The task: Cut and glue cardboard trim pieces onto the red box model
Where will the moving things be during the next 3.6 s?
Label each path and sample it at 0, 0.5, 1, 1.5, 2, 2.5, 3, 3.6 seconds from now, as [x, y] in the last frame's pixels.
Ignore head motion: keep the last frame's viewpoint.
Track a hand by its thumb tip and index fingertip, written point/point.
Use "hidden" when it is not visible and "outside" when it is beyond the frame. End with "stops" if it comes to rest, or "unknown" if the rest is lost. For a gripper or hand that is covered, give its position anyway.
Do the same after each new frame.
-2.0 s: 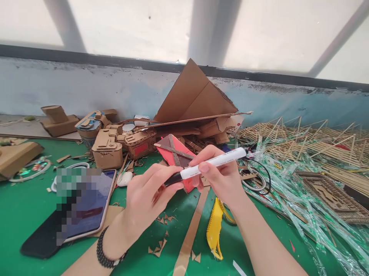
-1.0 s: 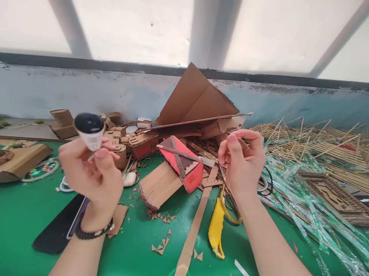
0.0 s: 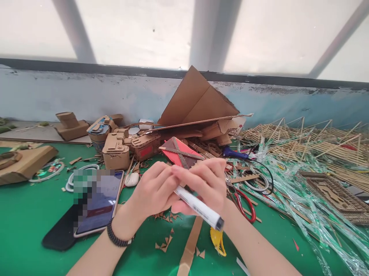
white marker with black cap: [195, 204] [175, 183] hidden hidden hidden hidden hidden hidden
red cardboard box model with tube: [178, 159] [178, 159] [174, 166] [175, 165] [175, 165] [177, 165] [177, 168] [174, 167]
left hand: [179, 187]/[183, 177] [159, 167]/[164, 162] [152, 157]/[156, 149] [158, 157]/[168, 146] [150, 153]/[161, 145] [153, 155]/[165, 146] [159, 154]/[163, 144] [156, 153]/[158, 146]
right hand: [173, 199]/[174, 164] [176, 191]/[174, 167] [185, 163]/[183, 148] [190, 158]/[188, 145] [191, 158]/[187, 145] [190, 159]/[187, 146] [199, 152]/[194, 142] [178, 181]/[183, 146]

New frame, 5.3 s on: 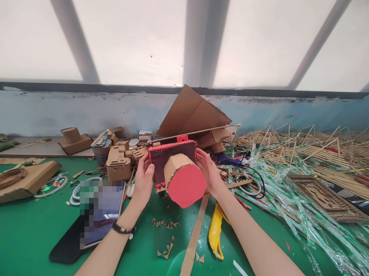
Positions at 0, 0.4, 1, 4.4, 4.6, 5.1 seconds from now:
red cardboard box model with tube: [176, 169] [186, 180] [185, 180] [198, 179] [196, 180] [185, 169]
left hand: [153, 162]/[153, 154] [166, 176]/[162, 156] [169, 177]/[162, 153] [182, 181]/[171, 156] [183, 180]/[174, 159] [174, 174]/[160, 160]

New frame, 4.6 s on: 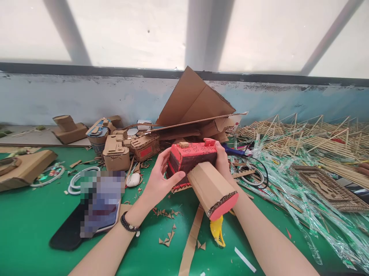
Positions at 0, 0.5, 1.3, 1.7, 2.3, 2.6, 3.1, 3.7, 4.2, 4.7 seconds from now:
red cardboard box model with tube: [197, 170] [186, 159] [184, 161] [178, 161] [177, 160] [177, 161] stops
zigzag cardboard trim strip: [238, 175] [238, 175] [238, 175] [238, 175] [238, 175] [238, 175] [236, 177] [225, 181] [211, 184] [213, 181]
scissors with red and yellow handles: [240, 195] [240, 195] [240, 195] [240, 195] hidden hidden hidden hidden [226, 191] [225, 188]
left hand: [184, 170]/[174, 148] [174, 164]/[159, 150] [183, 176]/[160, 158] [183, 177]/[158, 161] [184, 176]/[158, 161] [184, 176]/[158, 161] [181, 178]/[159, 162] [179, 177]/[159, 161] [189, 198]/[194, 184] [192, 188]/[196, 181]
right hand: [218, 142]/[205, 141] [223, 138]/[211, 136] [211, 146]/[201, 151] [216, 144]/[209, 144] [212, 180]/[207, 180] [208, 182]/[202, 182] [209, 184]/[206, 186] [199, 179]/[192, 180] [231, 183]/[229, 179] [226, 187]/[224, 183]

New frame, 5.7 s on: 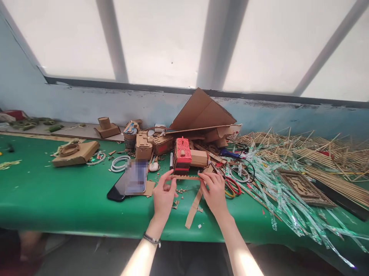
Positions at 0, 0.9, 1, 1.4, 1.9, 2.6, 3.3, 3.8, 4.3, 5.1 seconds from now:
red cardboard box model with tube: [187, 156] [187, 156] [187, 156] [187, 156] [187, 156] [187, 156] [189, 154] [187, 154] [183, 153] [178, 152]
zigzag cardboard trim strip: [187, 178] [189, 178] [190, 178] [190, 170] [192, 171] [188, 171] [195, 171] [204, 172] [200, 168] [197, 153]
scissors with red and yellow handles: [226, 181] [226, 181] [226, 181] [226, 181] [226, 181] [226, 181] [226, 181] [224, 178] [235, 188] [204, 177]
left hand: [175, 179]/[173, 174] [179, 176]/[177, 177] [178, 175]/[177, 176] [176, 171]/[175, 171] [178, 170]/[175, 170] [176, 170]/[173, 169] [185, 170]/[187, 154] [182, 168]/[184, 153] [180, 167]/[177, 154] [175, 162]/[164, 152]
right hand: [203, 180]/[198, 176] [202, 179]/[201, 176] [201, 178]/[200, 176] [198, 172]/[198, 170] [197, 171]/[197, 170] [197, 170]/[197, 169] [197, 170]/[196, 170] [231, 178]/[230, 177] [236, 193]/[238, 192] [201, 185]/[205, 177]

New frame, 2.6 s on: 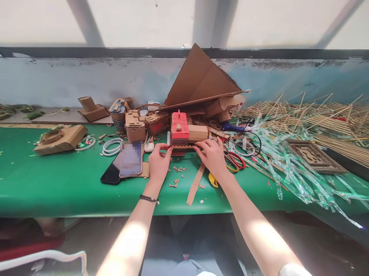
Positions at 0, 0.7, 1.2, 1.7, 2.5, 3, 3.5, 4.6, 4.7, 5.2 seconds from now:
red cardboard box model with tube: [185, 130] [186, 129] [183, 130] [179, 129] [172, 128] [176, 128] stops
zigzag cardboard trim strip: [184, 147] [190, 147] [200, 146] [198, 142] [193, 124] [195, 123] [195, 124] [199, 149] stops
scissors with red and yellow handles: [231, 158] [231, 158] [227, 153] [238, 162] [203, 153] [197, 154] [195, 153] [205, 149] [215, 146] [234, 148]
left hand: [171, 148]/[169, 148] [182, 148]/[183, 129] [179, 146]/[179, 129] [176, 145]/[171, 130] [170, 140]/[155, 129] [172, 141]/[158, 129] [172, 141]/[157, 129] [172, 141]/[157, 129] [172, 141]/[158, 129] [176, 145]/[164, 131]
right hand: [195, 148]/[195, 146] [195, 147]/[195, 147] [234, 153]/[233, 151] [239, 167]/[241, 166] [200, 162]/[205, 154] [193, 160]/[198, 154] [192, 161]/[197, 158] [198, 154]/[205, 154] [206, 150]/[213, 151] [234, 154]/[236, 150]

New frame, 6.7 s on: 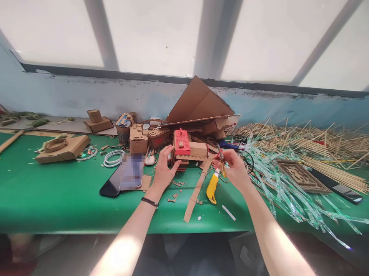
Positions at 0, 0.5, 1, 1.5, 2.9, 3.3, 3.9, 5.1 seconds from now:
zigzag cardboard trim strip: [194, 159] [195, 155] [197, 155] [197, 152] [191, 149] [190, 148] [190, 147] hidden
scissors with red and yellow handles: [222, 160] [215, 153] [212, 153] [210, 153] [214, 165] [203, 171] [206, 169] [207, 172]
left hand: [179, 161]/[174, 147] [179, 158]/[174, 145] [179, 152]/[180, 149] [179, 152]/[179, 148] [176, 152]/[177, 147] [174, 151]/[174, 147] [175, 150]/[175, 147] [193, 151]/[192, 150]
right hand: [213, 161]/[219, 159] [210, 155]/[215, 152] [207, 154]/[212, 152] [206, 153]/[211, 152] [208, 166]/[215, 166] [201, 178]/[207, 176] [200, 175]/[207, 173] [200, 177]/[206, 176]

